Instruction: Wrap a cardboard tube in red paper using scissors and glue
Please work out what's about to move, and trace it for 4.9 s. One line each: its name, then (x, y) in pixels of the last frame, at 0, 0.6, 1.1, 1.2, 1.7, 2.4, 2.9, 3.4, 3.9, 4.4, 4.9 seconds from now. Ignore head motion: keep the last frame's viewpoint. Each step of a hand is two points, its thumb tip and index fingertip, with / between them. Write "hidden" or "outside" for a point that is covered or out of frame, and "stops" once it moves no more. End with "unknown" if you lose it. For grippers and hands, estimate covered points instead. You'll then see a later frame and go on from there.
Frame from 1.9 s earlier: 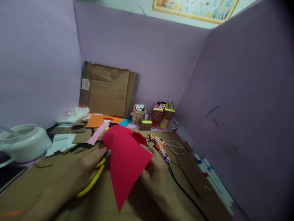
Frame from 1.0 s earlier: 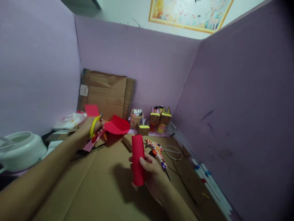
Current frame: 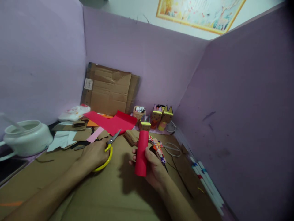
scissors with red and yellow handles: (108, 147) (106, 149) (104, 151) (104, 151) (104, 151) (107, 147) (113, 146) (119, 158) stops
tube wrapped in red paper: (142, 153) (143, 153) (133, 155) (135, 158) (136, 155) (150, 146) (151, 143) (155, 139) (154, 140) stops
left hand: (109, 148)/(109, 143) (109, 149)/(107, 146) (136, 169)/(136, 170) (134, 166)/(134, 170) (125, 150)/(130, 160) (107, 151)/(107, 145) (115, 152)/(118, 146) (113, 165)/(122, 149) (116, 166)/(125, 152) (114, 165)/(125, 153) (113, 162)/(123, 154)
right hand: (145, 148)/(138, 146) (144, 146)/(137, 148) (145, 151)/(131, 148) (148, 145)/(134, 147) (144, 151)/(138, 147) (159, 139)/(149, 140) (153, 145)/(150, 137) (158, 141)/(155, 133) (155, 143)/(155, 133) (153, 143)/(153, 134) (153, 143)/(153, 134)

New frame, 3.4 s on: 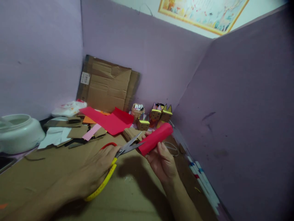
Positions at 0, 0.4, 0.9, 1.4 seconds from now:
right hand: (158, 140)/(155, 133) (155, 142)/(154, 132) (153, 143)/(153, 133) (152, 143)/(152, 133)

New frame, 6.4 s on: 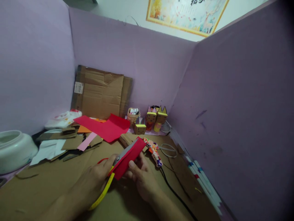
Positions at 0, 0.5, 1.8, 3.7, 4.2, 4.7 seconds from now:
scissors with red and yellow handles: (113, 169) hidden (70, 153) (104, 160) (113, 167) (113, 167)
tube wrapped in red paper: (129, 159) (130, 159) (118, 183) (145, 146) (142, 149) (142, 148)
thin red paper strip: hidden hidden (98, 176) (92, 140) stops
right hand: (129, 162)/(130, 150) (131, 159)/(129, 150) (117, 180)/(112, 176) (148, 151)/(149, 140) (141, 156)/(144, 144) (140, 154)/(141, 147)

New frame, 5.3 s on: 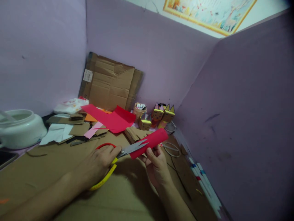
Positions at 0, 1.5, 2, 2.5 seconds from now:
scissors with red and yellow handles: (117, 157) (99, 140) (111, 150) (105, 141)
tube wrapped in red paper: (149, 143) (146, 144) (150, 142) (160, 140)
left hand: (108, 159)/(119, 154) (100, 140)/(100, 140) (106, 153)/(115, 144) (105, 142)/(111, 135)
right hand: (147, 148)/(148, 142) (149, 146)/(147, 143) (149, 146)/(150, 140) (161, 141)/(159, 139)

